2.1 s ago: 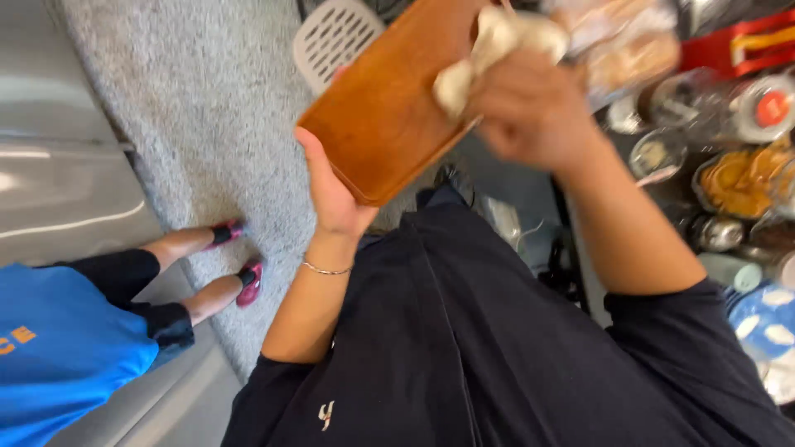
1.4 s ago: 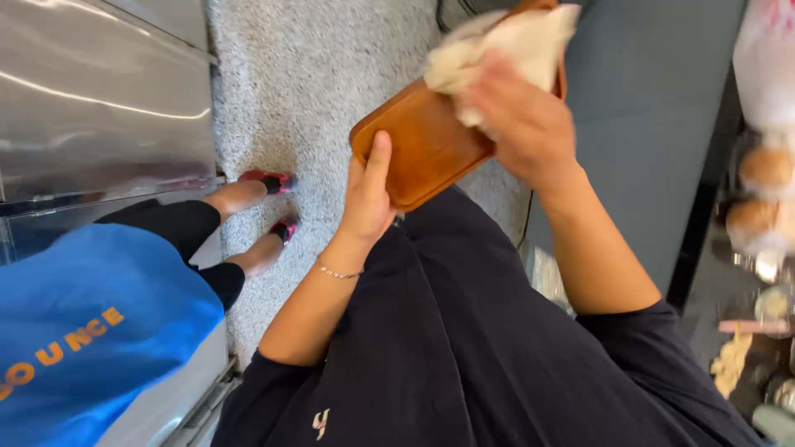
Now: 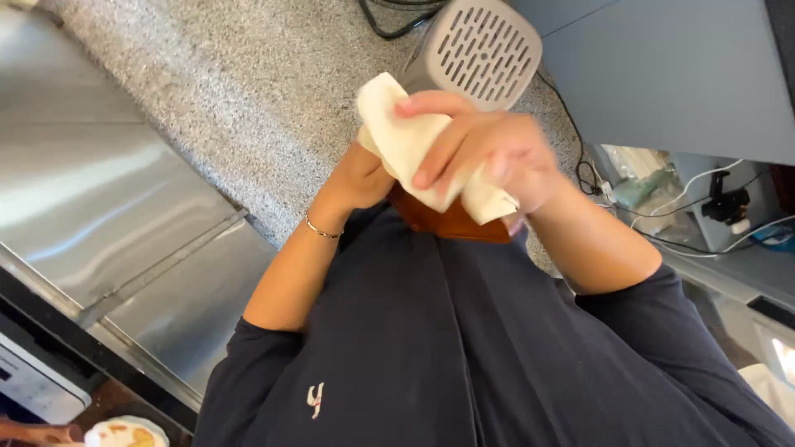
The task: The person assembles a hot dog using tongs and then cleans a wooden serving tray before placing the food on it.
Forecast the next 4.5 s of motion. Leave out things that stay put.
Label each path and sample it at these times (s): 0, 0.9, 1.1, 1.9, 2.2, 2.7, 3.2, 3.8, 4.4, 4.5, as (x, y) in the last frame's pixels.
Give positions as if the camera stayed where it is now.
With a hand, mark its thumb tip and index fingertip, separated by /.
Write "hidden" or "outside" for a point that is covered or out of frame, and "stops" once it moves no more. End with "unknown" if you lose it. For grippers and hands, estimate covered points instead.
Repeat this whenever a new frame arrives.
wooden serving tray: (450, 214) (376, 82) (343, 95) (417, 193) (504, 241) (597, 291) (551, 286) outside outside outside
cream paper towel: (422, 147) (403, 108) (391, 124) (457, 184) (539, 200) (551, 258) (580, 282) (352, 342) hidden hidden
left hand: (420, 142)/(424, 131) (354, 109)/(373, 105) (320, 114)/(336, 97) (420, 148)/(428, 137) (515, 202)/(539, 175) (604, 241)/(628, 255) (507, 253)/(509, 250) outside outside outside
right hand: (521, 159)/(467, 166) (379, 140)/(366, 98) (394, 152)/(371, 122) (451, 194)/(440, 174) (500, 202)/(511, 168) (565, 257)/(558, 239) (596, 298)/(573, 268) (348, 374)/(336, 355) outside outside

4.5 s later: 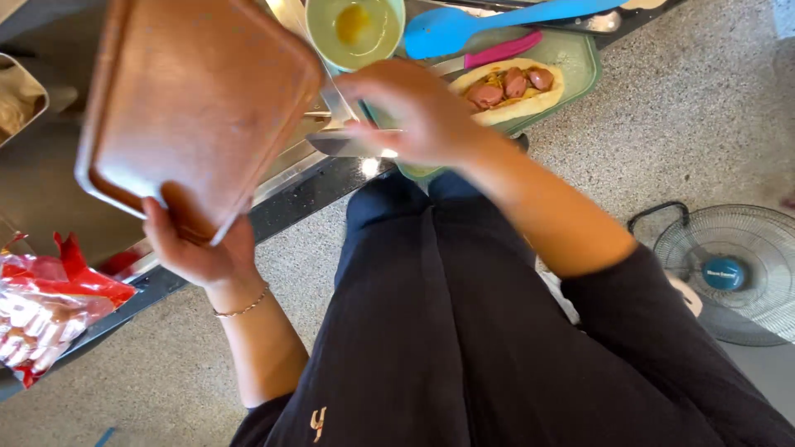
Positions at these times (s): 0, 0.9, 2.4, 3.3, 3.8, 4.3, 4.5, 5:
wooden serving tray: (196, 109) (333, 165) (506, 159) (727, 358) outside outside outside outside
hot dog in a bun: (504, 92) (492, 95) (500, 152) (694, 342) outside outside outside outside
left hand: (136, 207)/(155, 154) (265, 229)/(273, 186) (401, 130)/(432, 119) (613, 308)/(611, 244) outside/(792, 391) outside outside outside
right hand: (352, 133)/(340, 84) (515, 123)/(505, 63) (547, 213)/(602, 123) (672, 367)/(715, 334) outside outside outside outside

